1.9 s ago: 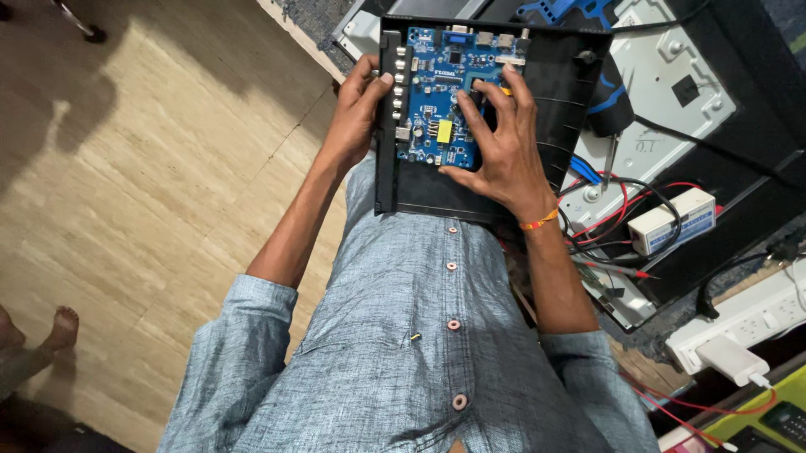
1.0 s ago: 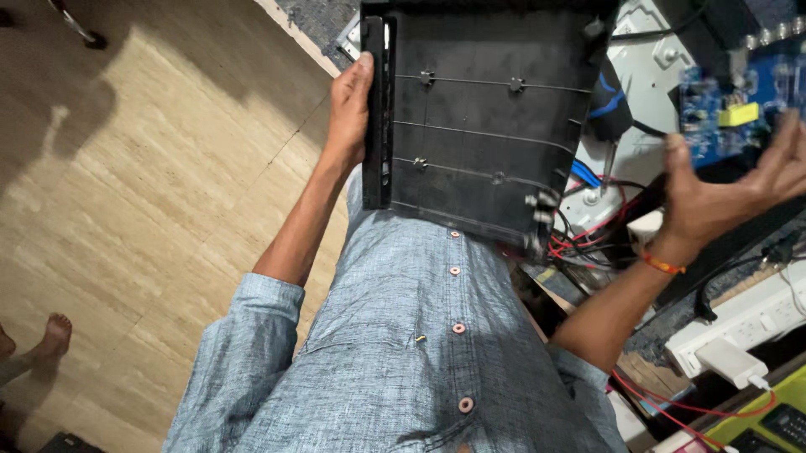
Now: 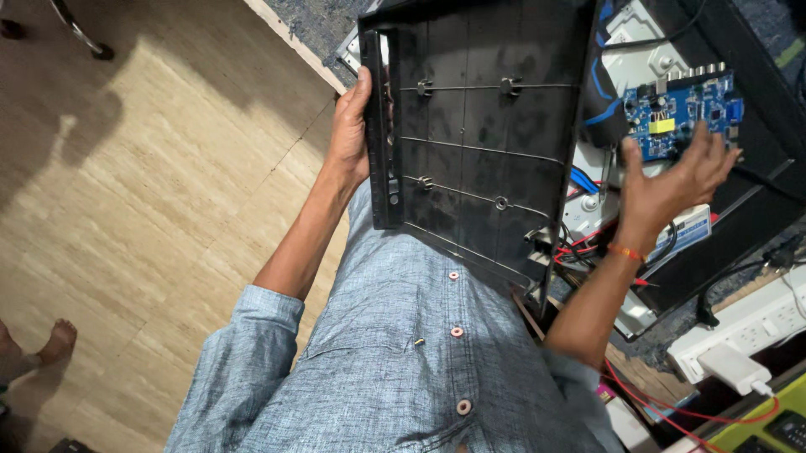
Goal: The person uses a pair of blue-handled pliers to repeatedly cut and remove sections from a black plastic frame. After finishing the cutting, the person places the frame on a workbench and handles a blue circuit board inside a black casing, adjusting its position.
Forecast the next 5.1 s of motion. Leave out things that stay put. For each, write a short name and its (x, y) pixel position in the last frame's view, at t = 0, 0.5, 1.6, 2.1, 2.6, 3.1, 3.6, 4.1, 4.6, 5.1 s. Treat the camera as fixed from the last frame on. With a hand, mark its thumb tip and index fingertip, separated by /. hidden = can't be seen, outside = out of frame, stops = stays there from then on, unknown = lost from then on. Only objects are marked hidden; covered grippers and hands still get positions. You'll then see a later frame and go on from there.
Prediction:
blue circuit board: (681, 116) (681, 116) (681, 116) (678, 141) (723, 126) (469, 120) (438, 113) (441, 114) (431, 111) (439, 100)
black plastic casing: (479, 136) (473, 125) (459, 125) (446, 124) (460, 132) (466, 133) (473, 133) (472, 131) (462, 130) (495, 106)
left hand: (362, 70)/(388, 91) (355, 69)/(382, 91) (348, 76)/(377, 90) (347, 78)/(370, 98) (362, 88)/(387, 94) (367, 98)/(396, 101) (371, 96)/(403, 112) (414, 122)/(402, 105) (393, 119)/(386, 106) (392, 99)/(368, 61)
right hand: (623, 146)/(700, 121) (584, 259)/(576, 178) (560, 215)/(576, 171) (655, 165)/(688, 144) (692, 147)/(715, 139) (458, 177)/(466, 148) (441, 156)/(436, 135) (438, 162)/(434, 139) (506, 149)/(573, 103) (542, 164)/(596, 131)

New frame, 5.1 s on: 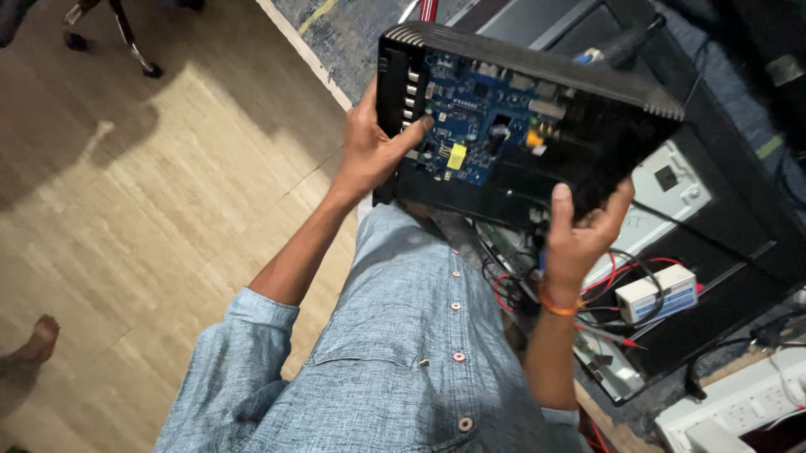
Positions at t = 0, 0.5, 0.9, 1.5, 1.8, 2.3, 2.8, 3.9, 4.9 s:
blue circuit board: (472, 120) (452, 72) (455, 82) (453, 79) (461, 79) (466, 84) (468, 82) (464, 136) (477, 117)
black plastic casing: (519, 132) (510, 79) (512, 79) (512, 83) (514, 83) (520, 84) (516, 75) (503, 115) (514, 93)
left hand: (428, 117)/(409, 83) (422, 101)/(415, 92) (435, 112)/(431, 114) (433, 119)/(423, 105) (444, 124)/(434, 111) (446, 117)/(443, 113) (449, 122)/(454, 120) (425, 165)/(411, 108) (416, 174)/(429, 136)
right hand: (557, 188)/(607, 163) (418, 210)/(499, 139) (425, 217)/(503, 140) (440, 202)/(455, 148) (472, 206)/(466, 146) (465, 207)/(463, 148) (489, 199)/(464, 147) (496, 225)/(472, 194) (517, 218)/(499, 154)

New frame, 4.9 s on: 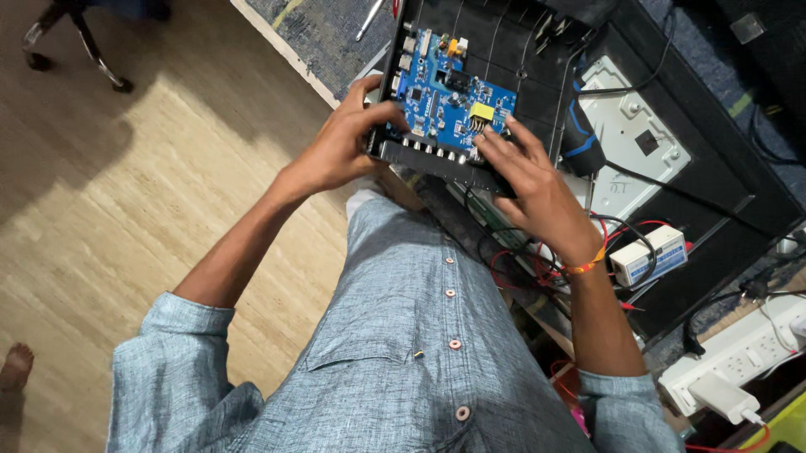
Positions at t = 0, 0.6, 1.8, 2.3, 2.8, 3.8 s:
blue circuit board: (451, 101) (499, 2) (487, 19) (489, 22) (488, 24) (483, 25)
black plastic casing: (485, 78) (517, 31) (507, 34) (511, 36) (510, 38) (508, 27)
left hand: (397, 166)/(406, 127) (431, 47)/(439, 15) (431, 60)/(435, 29) (429, 64)/(438, 33) (429, 72)/(439, 41) (429, 72)/(433, 43)
right hand: (500, 202)/(476, 138) (598, 80)/(557, 24) (582, 89)/(543, 38) (581, 95)/(543, 37) stops

